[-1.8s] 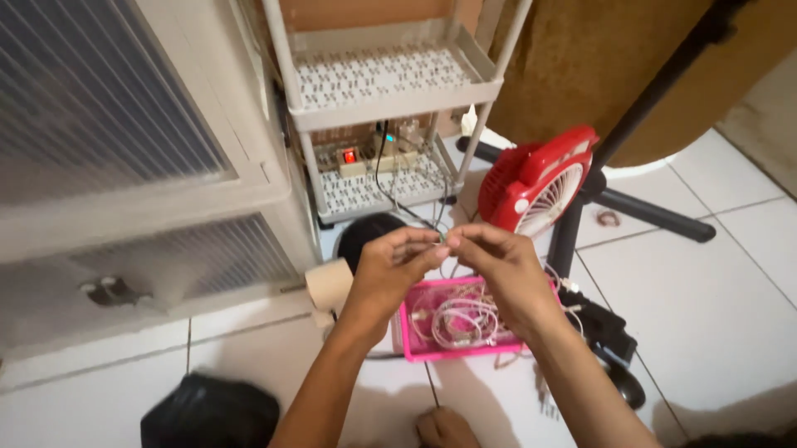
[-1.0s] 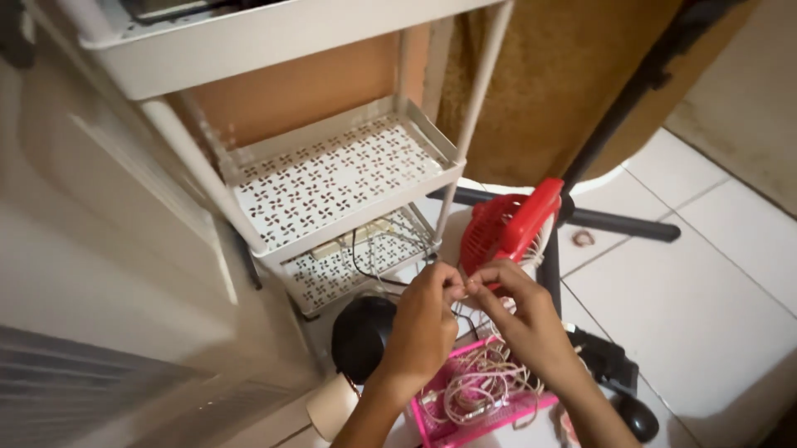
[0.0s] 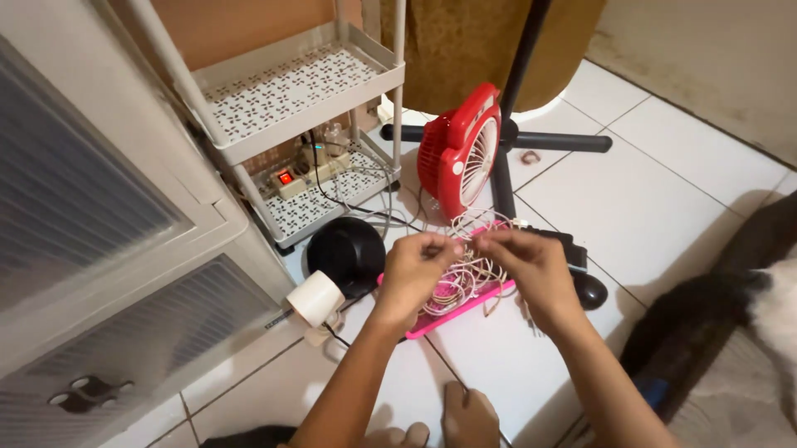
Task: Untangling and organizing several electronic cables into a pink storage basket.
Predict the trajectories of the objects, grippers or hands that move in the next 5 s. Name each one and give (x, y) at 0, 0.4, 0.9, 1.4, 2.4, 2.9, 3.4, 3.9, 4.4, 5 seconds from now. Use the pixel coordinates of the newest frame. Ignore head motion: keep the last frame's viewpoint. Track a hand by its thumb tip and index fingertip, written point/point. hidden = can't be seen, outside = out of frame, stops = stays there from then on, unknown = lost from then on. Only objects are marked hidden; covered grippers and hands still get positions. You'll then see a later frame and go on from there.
small paper clips: (468, 245) (453, 264) (459, 311) (469, 339) (462, 342) stops
pale pink cable: (448, 289) (448, 289) (448, 289) (448, 289) (439, 289) (460, 238) (461, 237) (461, 214) (444, 207) (436, 206)
left hand: (459, 247)/(459, 247) (448, 268)/(447, 270) (455, 311)/(459, 306) (444, 316)/(450, 308) (431, 297)/(422, 286) (437, 205)/(445, 198) (444, 201)/(456, 205) (431, 150)/(449, 183) (470, 167)/(482, 166) (399, 187)/(439, 115)
right hand: (484, 245)/(475, 241) (467, 271)/(460, 268) (471, 317)/(466, 312) (481, 339)/(476, 335) (451, 274)/(447, 259) (484, 216)/(470, 214) (522, 216)/(488, 217) (515, 194)/(486, 186) (468, 203)/(459, 199) (467, 237)/(465, 243)

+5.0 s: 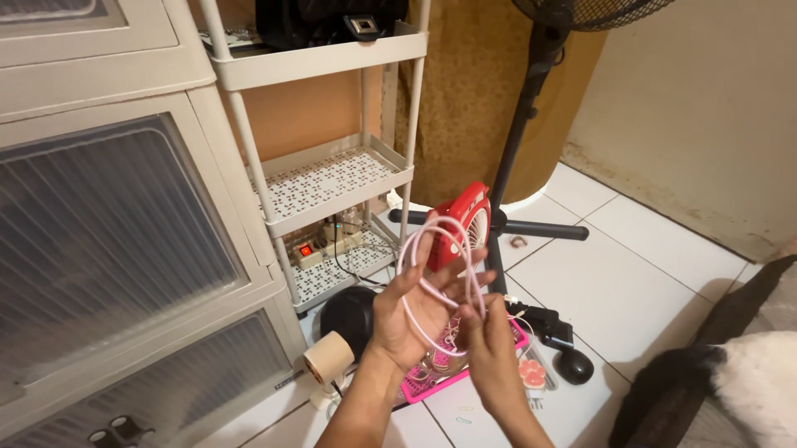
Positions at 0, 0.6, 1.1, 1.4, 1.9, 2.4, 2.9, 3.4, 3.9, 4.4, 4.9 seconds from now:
pale pink cable: (442, 281) (448, 303) (436, 268) (407, 282) (442, 322) (439, 322) (427, 347) (397, 328) (386, 332) (391, 330) (388, 295)
gold braided cable: (458, 337) (458, 337) (458, 337) (458, 337) (458, 337) (458, 337) (458, 337) (458, 337) (464, 346) (474, 329) (503, 209)
left hand: (420, 265)/(444, 217) (459, 259)/(461, 246) (460, 249)/(457, 243) (430, 258)/(430, 262) (455, 294)/(466, 308) (453, 306)/(459, 301) (470, 352)/(469, 334) (418, 299)/(419, 306) (418, 320)/(404, 327) (416, 315)/(416, 320) (415, 278)/(416, 285)
right hand: (466, 308)/(465, 314) (456, 328)/(455, 353) (456, 320)/(452, 301) (462, 379)/(446, 354) (472, 356)/(444, 338) (447, 347)/(465, 304) (450, 311)/(451, 275) (492, 300)/(486, 295) (460, 365)/(466, 366) (479, 342)/(477, 339) (533, 168)/(520, 172)

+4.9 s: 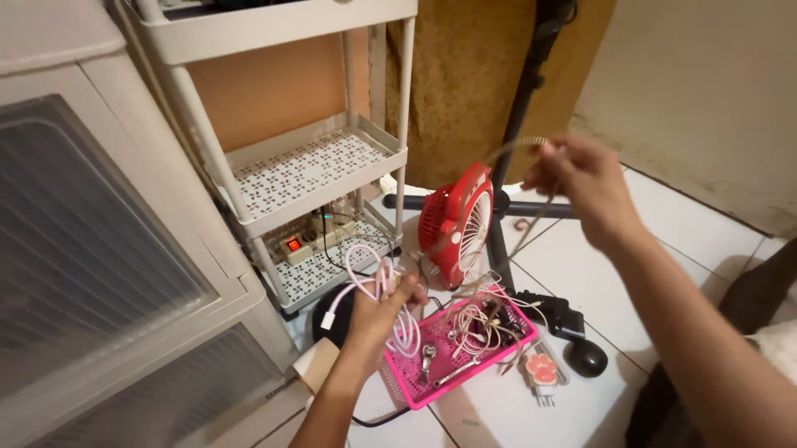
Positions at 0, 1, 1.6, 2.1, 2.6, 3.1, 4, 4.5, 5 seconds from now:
pale pink cable: (384, 299) (429, 293) (437, 283) (406, 266) (400, 242) (418, 281) (416, 279) (418, 292) (356, 255)
gold braided cable: (513, 199) (555, 221) (486, 216) (422, 256) (436, 288) (452, 303) (441, 296) (436, 292) (367, 245)
beige cable: (498, 342) (498, 342) (498, 342) (498, 342) (498, 342) (503, 378) (419, 439) (428, 419) (404, 414)
left hand: (414, 279)/(415, 285) (466, 285)/(480, 260) (451, 251)/(466, 233) (422, 229)/(445, 229) (440, 236)/(447, 247) (456, 268)/(453, 243) (464, 262)/(463, 258) (460, 281)/(465, 273) (363, 199)/(385, 224)
right hand: (548, 150)/(532, 155) (515, 128)/(506, 124) (535, 213)/(522, 212) (448, 333)/(442, 302) (483, 283)/(471, 283) (474, 263)/(477, 251) (461, 290)/(457, 266) (464, 310)/(462, 294) (492, 348)/(486, 331)

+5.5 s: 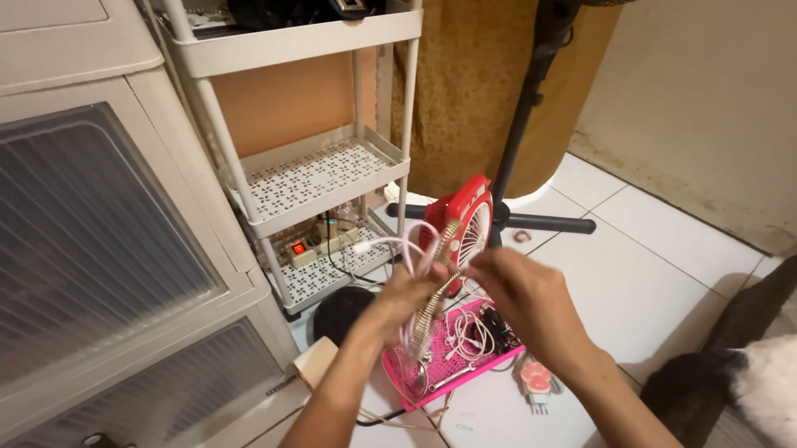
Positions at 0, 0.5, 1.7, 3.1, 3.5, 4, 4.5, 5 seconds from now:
pale pink cable: (413, 274) (395, 278) (389, 322) (356, 323) (357, 327) (350, 331) (394, 321) (412, 299)
gold braided cable: (433, 286) (417, 283) (404, 327) (372, 338) (375, 343) (368, 340) (408, 332) (439, 317)
beige cable: (411, 404) (408, 411) (393, 399) (389, 396) (408, 406) (419, 376) (474, 319) (466, 313)
left hand: (446, 265)/(445, 273) (435, 271)/(439, 264) (423, 307)/(425, 306) (392, 319)/(391, 320) (394, 324)/(393, 327) (386, 319)/(389, 321) (431, 317)/(438, 311) (468, 312)/(467, 282)
right hand: (469, 284)/(471, 273) (480, 269)/(478, 256) (476, 303)/(468, 304) (473, 373)/(475, 376) (445, 432)/(443, 424) (458, 386)/(451, 379) (525, 261)/(505, 263) (485, 283)/(482, 276)

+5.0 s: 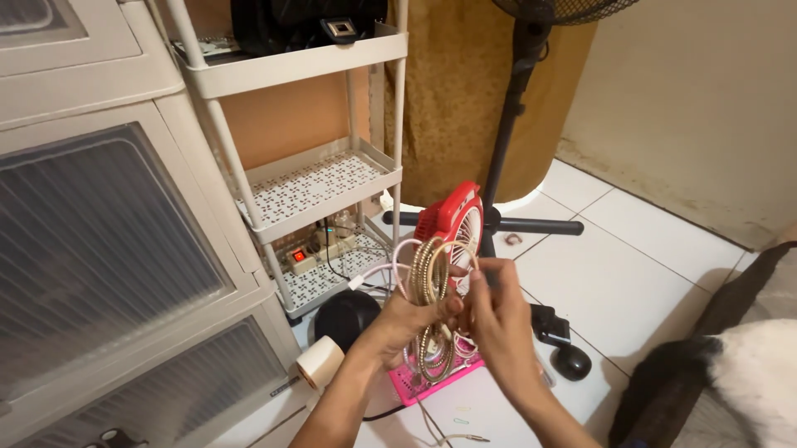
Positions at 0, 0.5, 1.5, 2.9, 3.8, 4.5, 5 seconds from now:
pale pink cable: (405, 294) (399, 292) (344, 258) (371, 269) (373, 270) (384, 258) (367, 277)
gold braided cable: (431, 309) (404, 298) (350, 265) (399, 279) (397, 287) (421, 271) (380, 270)
beige cable: (452, 299) (419, 310) (416, 290) (440, 305) (427, 310) (440, 298) (399, 295)
left hand: (457, 301)/(456, 277) (417, 264)/(431, 269) (362, 232)/(375, 234) (417, 246)/(424, 259) (413, 253)/(424, 272) (445, 247)/(442, 225) (387, 240)/(392, 235)
right hand: (472, 275)/(469, 270) (450, 324)/(461, 276) (557, 315)/(558, 301) (473, 285)/(464, 286) (454, 322)/(451, 313) (465, 298)/(460, 284) (472, 322)/(453, 258)

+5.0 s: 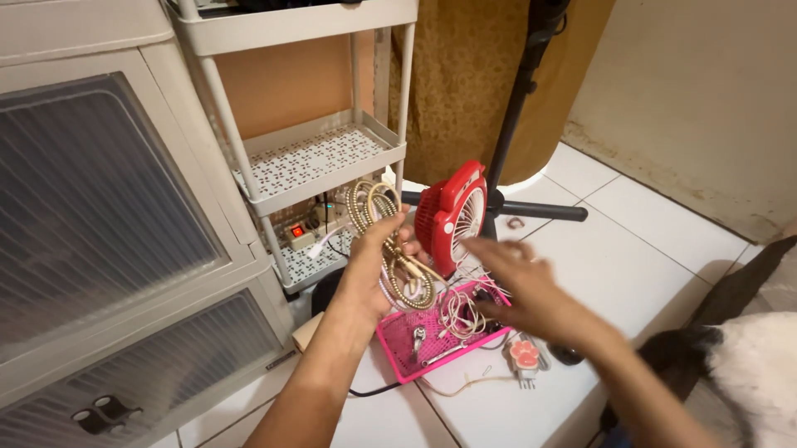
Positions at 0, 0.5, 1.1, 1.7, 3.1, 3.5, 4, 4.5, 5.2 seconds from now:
pale pink cable: (376, 251) (313, 224) (424, 262) (406, 262) (417, 262) (401, 258) (380, 259) (364, 249) (363, 269)
gold braided cable: (390, 245) (351, 224) (443, 291) (435, 280) (441, 284) (427, 273) (399, 255) (399, 261) (400, 279)
beige cable: (408, 271) (412, 278) (454, 284) (445, 268) (451, 277) (448, 254) (419, 263) (414, 266) (408, 273)
left hand: (398, 214)/(403, 210) (363, 193)/(367, 195) (472, 278)/(466, 272) (460, 260)/(458, 246) (478, 294)/(482, 266) (450, 249)/(460, 242) (416, 222)/(419, 227) (419, 230)/(414, 232) (426, 262)/(417, 255)
right hand: (481, 303)/(466, 237) (463, 327)/(454, 324) (467, 261)/(482, 251) (473, 258)/(468, 250) (474, 276)/(475, 262) (517, 258)/(512, 254) (468, 308)/(454, 276) (455, 317)/(453, 304) (424, 312)/(433, 299)

